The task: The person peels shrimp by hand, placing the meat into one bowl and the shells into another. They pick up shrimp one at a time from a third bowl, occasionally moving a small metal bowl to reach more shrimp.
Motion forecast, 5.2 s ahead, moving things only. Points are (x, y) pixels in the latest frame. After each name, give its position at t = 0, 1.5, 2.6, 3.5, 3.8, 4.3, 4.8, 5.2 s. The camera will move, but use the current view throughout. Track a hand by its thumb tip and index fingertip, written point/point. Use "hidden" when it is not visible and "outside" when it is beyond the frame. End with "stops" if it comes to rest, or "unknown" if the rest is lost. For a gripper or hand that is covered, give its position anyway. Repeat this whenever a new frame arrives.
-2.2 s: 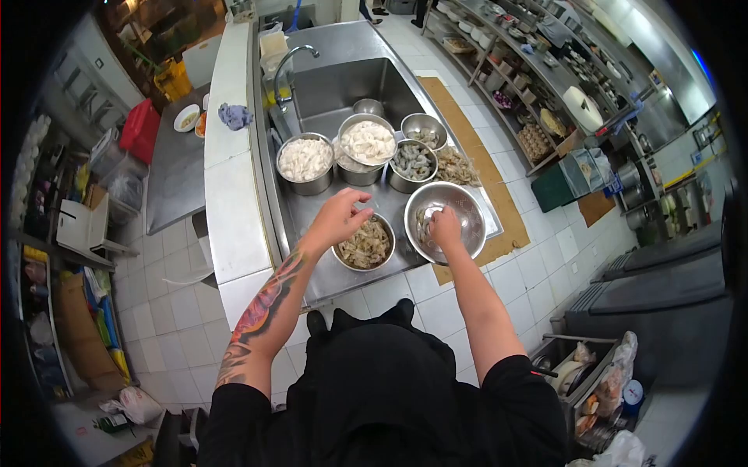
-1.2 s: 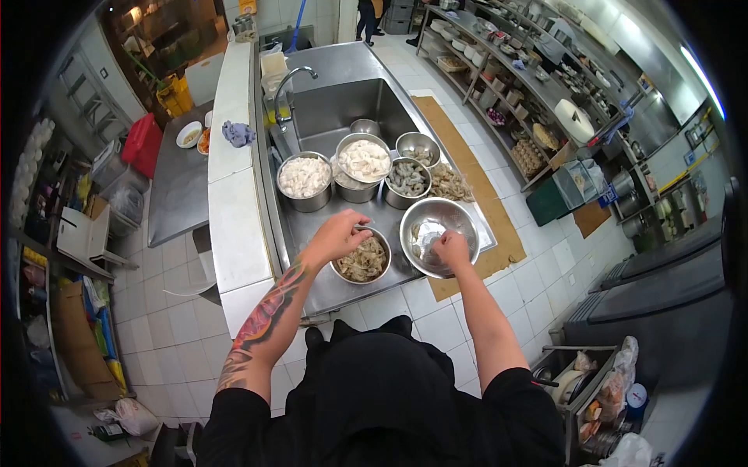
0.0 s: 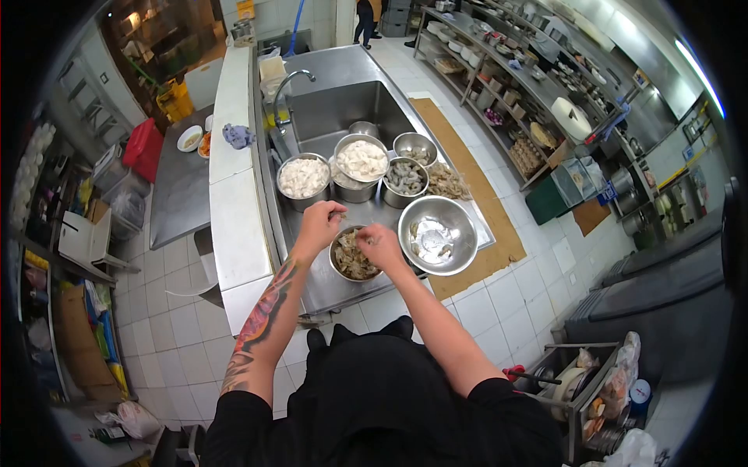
raw shrimp: (342, 215) (358, 222) (355, 222) (368, 225) (368, 226) (354, 220) (368, 223) (374, 211)
left hand: (339, 215)/(342, 208) (356, 219)/(357, 217) (353, 213)/(353, 208) (362, 218)/(363, 218) (361, 216)/(363, 217) (351, 213)/(356, 205) (365, 224)/(362, 217) (370, 213)/(369, 205)
right hand: (362, 231)/(365, 224) (359, 225)/(359, 219) (368, 225)/(366, 227) (376, 218)/(375, 224) (378, 220)/(377, 224) (368, 243)/(363, 239) (380, 217)/(380, 214) (379, 207)/(380, 202)

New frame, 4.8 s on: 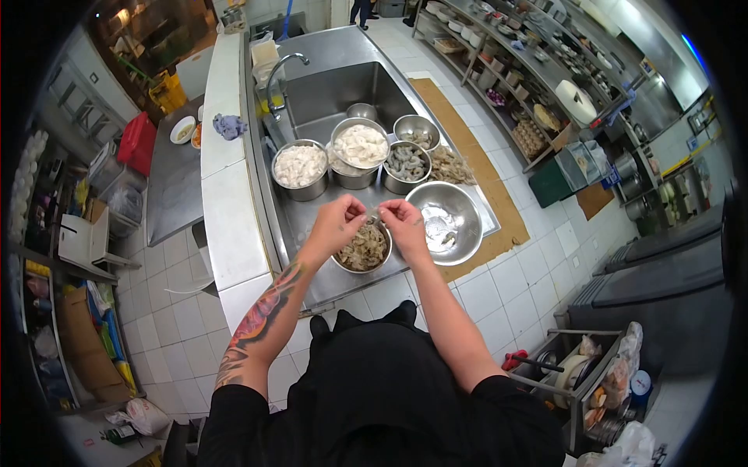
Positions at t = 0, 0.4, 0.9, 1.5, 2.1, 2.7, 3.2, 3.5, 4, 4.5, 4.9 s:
raw shrimp: (368, 214) (375, 202) (370, 208) (427, 177) hidden hidden hidden hidden hidden hidden hidden
raw shrimp: (417, 217) (417, 217) (417, 217) (417, 217) (416, 217) (402, 218) (372, 216) (367, 217) (360, 219) (366, 216) (359, 215)
left hand: (365, 215)/(361, 208) (370, 205)/(369, 195) (370, 212)/(367, 212) (362, 227)/(362, 222) (365, 229)/(365, 223) (369, 226)/(371, 218) (362, 215)/(372, 205) (360, 214)/(367, 207) (354, 212)/(356, 206) (363, 213)/(363, 206) (356, 212)/(356, 204)
right hand: (381, 207)/(381, 204) (380, 197)/(380, 191) (375, 202)/(374, 194) (425, 174)/(427, 171) (421, 215)/(422, 212) (405, 220)/(408, 218) (371, 213)/(368, 216) (366, 216)/(362, 218) (363, 217)/(362, 220) (368, 212)/(365, 212) (369, 216)/(367, 215)

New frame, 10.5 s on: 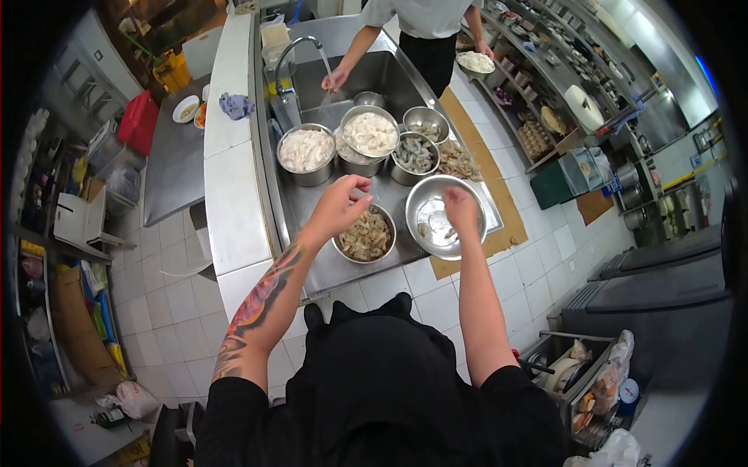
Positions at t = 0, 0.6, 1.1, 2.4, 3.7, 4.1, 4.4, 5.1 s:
raw shrimp: (422, 230) (425, 228) (384, 203) (365, 198) (374, 194) (373, 195) (375, 198) (385, 208)
left hand: (369, 196)/(368, 179) (373, 205)/(373, 193) (376, 203)/(379, 192) (359, 193)/(359, 189) (367, 191)/(370, 185) (365, 188)/(370, 182) (368, 192)/(371, 186) (365, 191)/(368, 179)
right hand: (443, 191)/(444, 187) (423, 221)/(428, 221) (378, 202)/(377, 203) (367, 199)/(368, 191) (379, 190)/(376, 187) (380, 187)/(375, 185) (381, 190)/(377, 189) (391, 202)/(387, 199)

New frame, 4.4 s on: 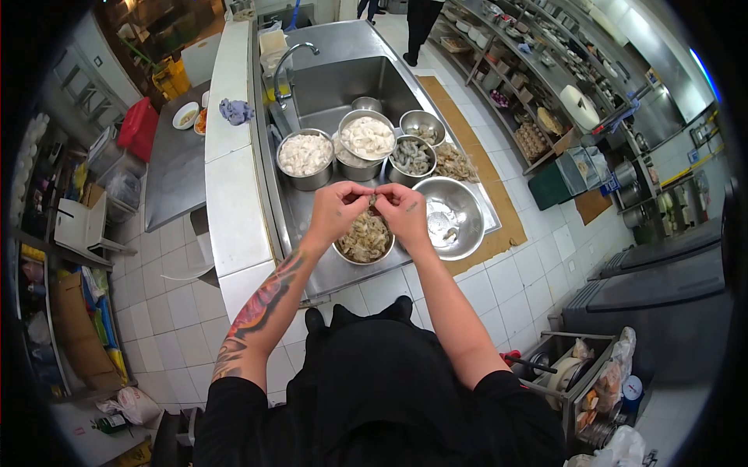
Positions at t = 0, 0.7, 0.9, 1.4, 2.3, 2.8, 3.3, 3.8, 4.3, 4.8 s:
raw shrimp: (373, 198) (380, 208) (430, 211) hidden hidden hidden hidden hidden hidden hidden
raw shrimp: (450, 233) (450, 233) (448, 233) (444, 232) (445, 219) (383, 216) (369, 217) (371, 222) (371, 209) (376, 205)
left hand: (366, 194)/(369, 188) (364, 193)/(366, 182) (359, 192)/(362, 179) (368, 197)/(371, 187) (373, 208)/(375, 199) (378, 224)/(383, 207) (361, 218)/(364, 208) (373, 217)/(374, 211) (368, 204)/(364, 201) (370, 202)/(372, 194)
right hand: (379, 192)/(375, 191) (389, 204)/(385, 201) (431, 210)/(428, 206) (448, 232)/(448, 231) (439, 224)/(446, 213) (392, 205)/(395, 195) (376, 207)/(371, 207) (380, 213)/(375, 210) (370, 210)/(367, 207) (377, 203)/(373, 206)

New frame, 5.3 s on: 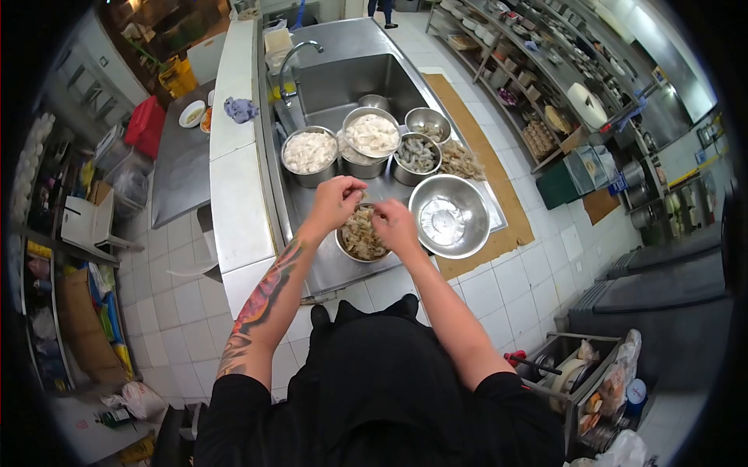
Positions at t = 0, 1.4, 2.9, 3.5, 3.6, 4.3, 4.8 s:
small metal bowl with shrimp: (428, 126) (428, 126) (428, 126) (428, 126) (428, 126) (420, 128) (473, 143)
raw shrimp: (361, 196) (376, 204) (373, 203) (360, 201) (357, 197) hidden hidden
left hand: (360, 191)/(364, 183) (370, 199)/(370, 195) (368, 201)/(369, 192) (359, 197)/(360, 190) (358, 196)/(359, 188) (428, 177)/(433, 170) (380, 204)/(386, 196)
right hand: (375, 212)/(375, 205) (379, 199)/(375, 196) (379, 200)/(379, 206) (385, 228)/(386, 228) (393, 224)/(394, 225) (437, 136)/(440, 138) (488, 155)/(494, 158)

